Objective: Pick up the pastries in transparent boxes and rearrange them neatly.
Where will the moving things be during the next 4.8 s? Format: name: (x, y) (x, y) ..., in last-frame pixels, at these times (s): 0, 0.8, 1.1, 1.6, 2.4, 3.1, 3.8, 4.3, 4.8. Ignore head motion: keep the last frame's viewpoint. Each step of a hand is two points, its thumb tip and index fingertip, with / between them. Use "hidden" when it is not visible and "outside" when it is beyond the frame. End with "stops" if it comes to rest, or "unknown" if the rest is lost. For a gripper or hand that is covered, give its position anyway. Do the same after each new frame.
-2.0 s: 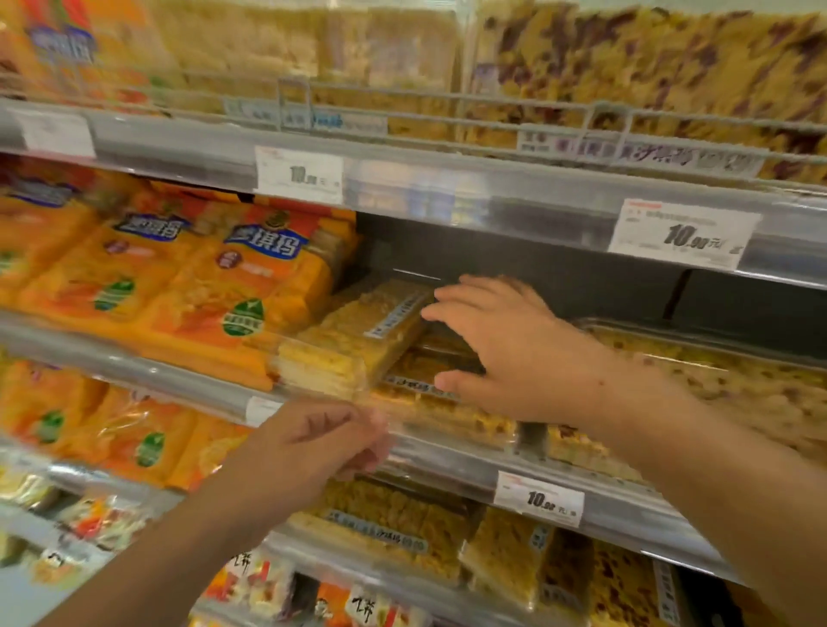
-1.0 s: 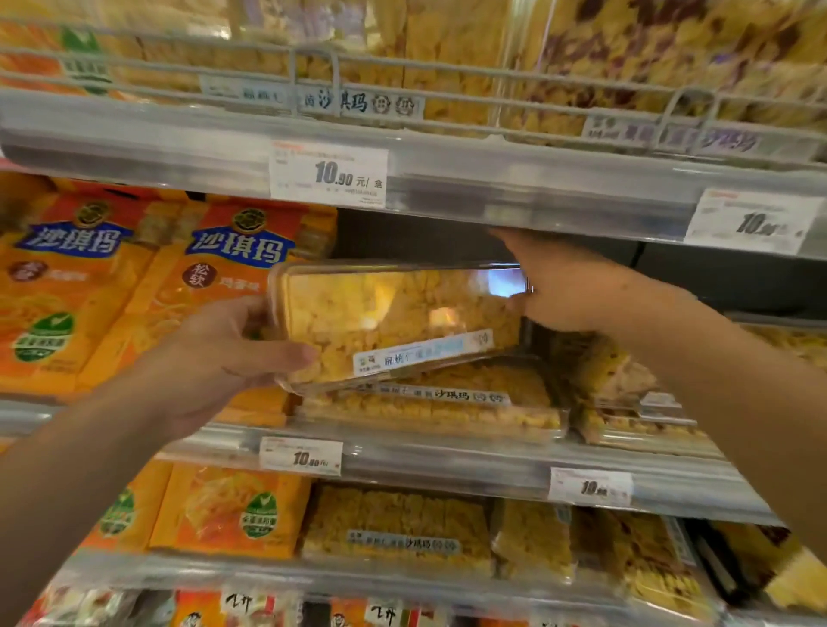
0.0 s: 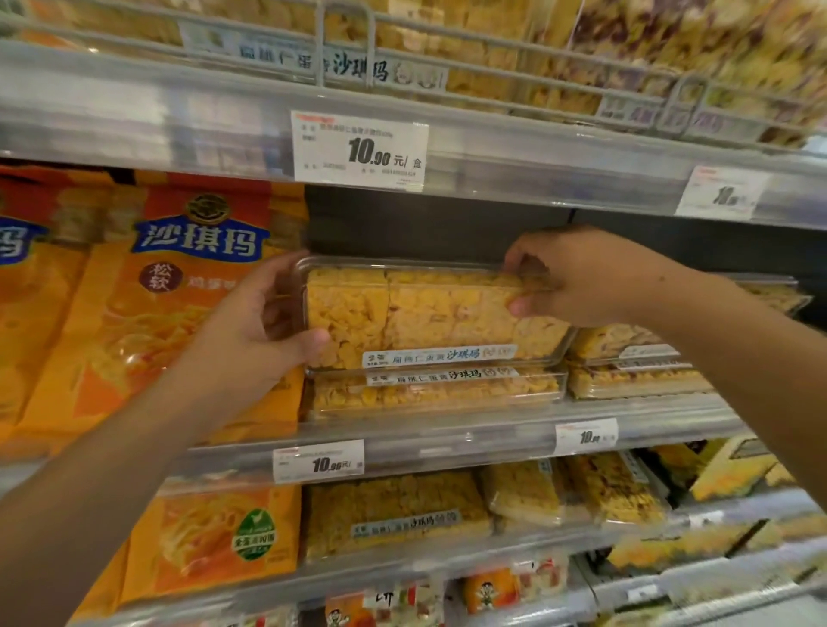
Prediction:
clear box of yellow pastry: (522, 491) (522, 491) (522, 491) (522, 491) (472, 495) (404, 488) (401, 494) (403, 494) (404, 500)
left hand: (326, 342)/(316, 258) (440, 491)/(458, 445) (435, 497)/(446, 435) (531, 545)/(491, 511) (445, 528)/(425, 513) (307, 510)/(304, 484) (306, 519)/(299, 482) (305, 531)/(288, 475) outside/(368, 622)
right hand: (503, 310)/(502, 268) (561, 392)/(551, 356) (572, 467)/(552, 424) (577, 566)/(552, 520) (522, 582)/(519, 528) (480, 493)/(485, 455) (478, 495)/(485, 461) (476, 513)/(487, 458) (514, 540)/(525, 488)

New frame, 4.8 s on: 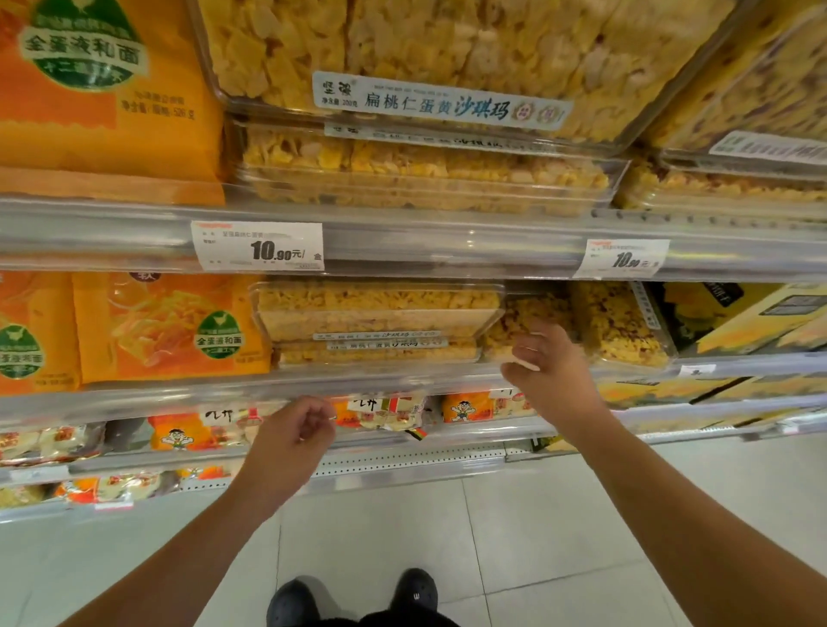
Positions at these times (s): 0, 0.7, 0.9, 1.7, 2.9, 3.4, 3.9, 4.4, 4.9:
clear box of cranberry pastry: (620, 323) (620, 323) (616, 323) (592, 307) (612, 309) (604, 315) stops
left hand: (330, 429)/(339, 420) (635, 370)/(603, 357) (653, 352)/(596, 362) (538, 326)/(519, 280) (543, 328)/(574, 271) (491, 430)/(510, 369) (504, 449)/(501, 384) outside outside
right hand: (499, 366)/(522, 320) (651, 342)/(629, 351) (637, 354)/(616, 364) (656, 291)/(666, 276) (648, 331)/(670, 285) (632, 398)/(640, 341) (648, 415)/(642, 354) outside outside

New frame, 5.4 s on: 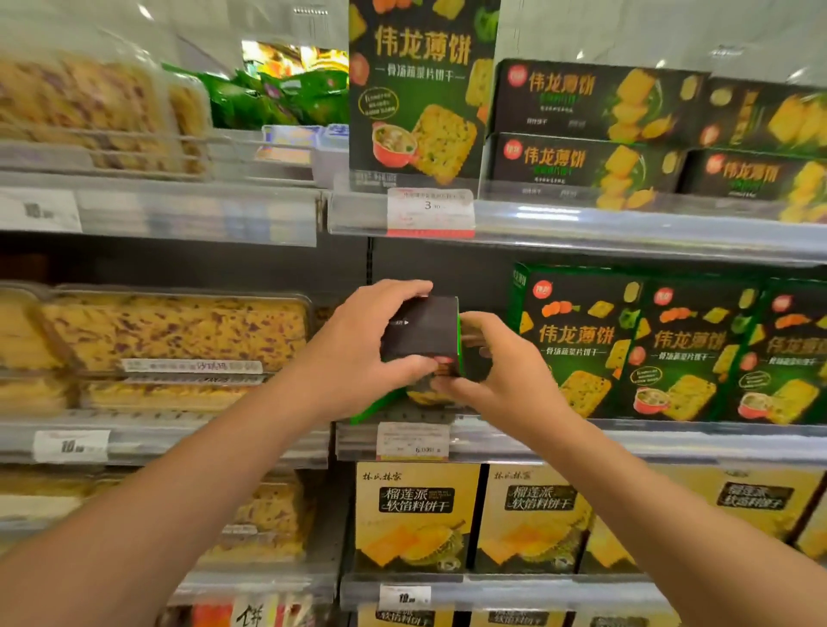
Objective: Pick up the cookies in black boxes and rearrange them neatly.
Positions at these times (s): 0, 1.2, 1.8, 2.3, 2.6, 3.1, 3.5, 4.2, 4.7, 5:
slim black cookie box: (420, 334) (220, 22) (213, 64) stops
slim black cookie box: (381, 403) (381, 403) (381, 403) (381, 403) (363, 385) (324, 277) outside (284, 29) (290, 63) (286, 62)
left hand: (440, 366)/(435, 281) (211, 200)/(176, 136) (214, 199)/(172, 131) (299, 410)/(299, 355) (321, 438)/(318, 367) (305, 332)/(287, 250) (217, 195)/(189, 110) (205, 191)/(170, 137) stops
right hand: (427, 383)/(444, 319) outside (208, 75)/(227, 6) (341, 445)/(328, 373) (347, 442)/(331, 375) (271, 211)/(308, 138) outside outside outside outside

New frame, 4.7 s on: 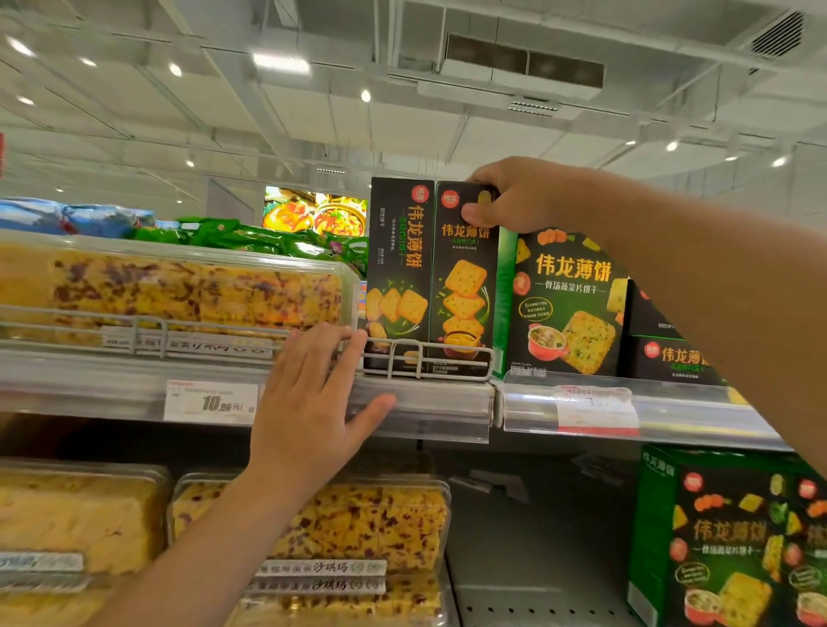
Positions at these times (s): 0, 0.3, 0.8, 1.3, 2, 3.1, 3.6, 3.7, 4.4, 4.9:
slim black cookie box: (465, 278) (465, 279) (465, 279) (465, 279) (465, 279) (465, 279) (459, 278) (466, 281) (527, 349) (529, 350)
wide black and green cracker box: (566, 295) (566, 295) (588, 285) (736, 293) (585, 537) (593, 537) stops
left hand: (386, 389)/(352, 333) (384, 389)/(352, 334) (382, 390)/(350, 335) (517, 414)/(511, 357) (517, 417)/(516, 380) (478, 416)/(475, 370) (449, 423)/(445, 376) stops
right hand: (457, 208)/(463, 204) (486, 204)/(494, 156) (575, 252)/(576, 191) (741, 280)/(756, 161) (613, 549)/(601, 461) (596, 482)/(556, 431) (455, 294)/(485, 257) (469, 295)/(490, 253) (541, 348)/(499, 321) (483, 321)/(474, 279)

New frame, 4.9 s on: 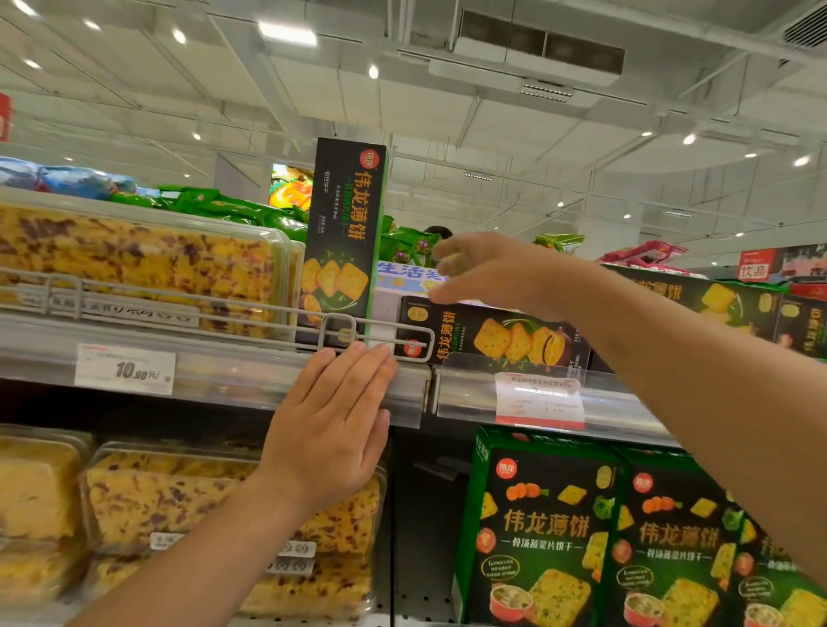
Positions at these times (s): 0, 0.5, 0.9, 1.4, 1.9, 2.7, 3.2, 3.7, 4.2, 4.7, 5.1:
slim black cookie box: (341, 240) (337, 236) (417, 160) (489, 272) (514, 276) (441, 267) (441, 267) (441, 267) hidden hidden hidden
left hand: (384, 404)/(386, 350) (385, 407)/(388, 357) (384, 404)/(385, 353) (385, 403)/(387, 354) (385, 405)/(388, 353) (561, 470)/(545, 412) outside outside outside outside outside
right hand: (426, 299)/(427, 256) (325, 271)/(346, 251) (431, 200)/(418, 158) (484, 264)/(450, 241) (516, 270)/(485, 250) (825, 453)/(805, 399) (823, 520)/(824, 435) outside outside outside outside

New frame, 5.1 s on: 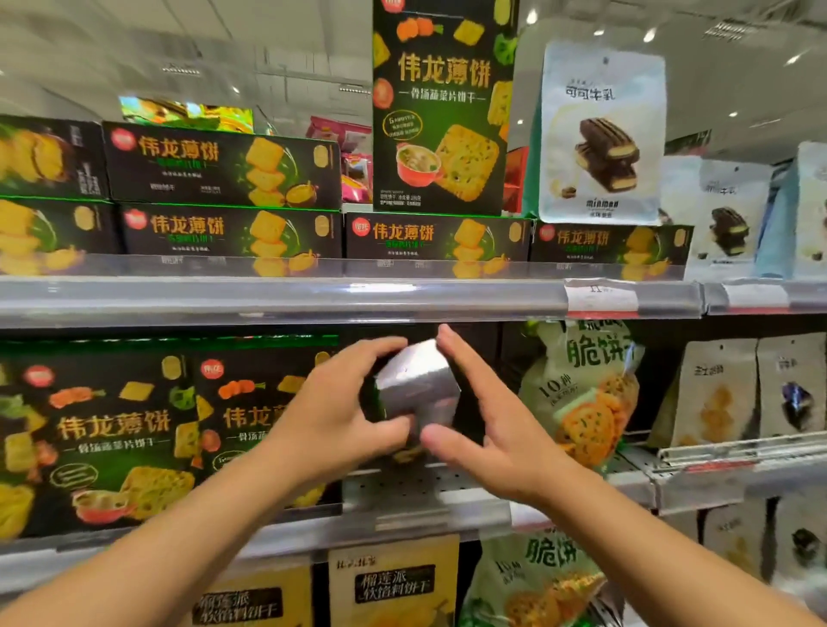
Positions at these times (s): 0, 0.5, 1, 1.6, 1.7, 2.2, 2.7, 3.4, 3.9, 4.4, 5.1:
slim black cookie box: (417, 394) (378, 288) (227, 230) (243, 240) (254, 237) (291, 222) (308, 248) (310, 251) (338, 279) (446, 110) (446, 185)
wide black and green cracker box: (442, 103) (442, 103) (442, 103) (444, 99) (456, 78) (520, 351) (427, 407) (407, 412) stops
left hand: (415, 426)/(415, 346) (362, 316)/(349, 226) (186, 218)/(211, 196) (204, 226)/(226, 201) (212, 225)/(231, 191) (267, 222)/(284, 203) (283, 244)/(289, 219) (280, 248)/(286, 224) (314, 273)/(323, 241) (313, 305)/(315, 261) (309, 282)/(314, 238)
right hand: (425, 419)/(434, 337) (357, 265)/(383, 209) (452, 114)/(517, 78) (442, 136)/(465, 119) (461, 128)/(481, 99) (508, 428)/(524, 360) (440, 456)/(455, 415) (418, 455)/(429, 423) (363, 366)/(396, 304) (498, 132)/(463, 67) (476, 184)/(446, 156)

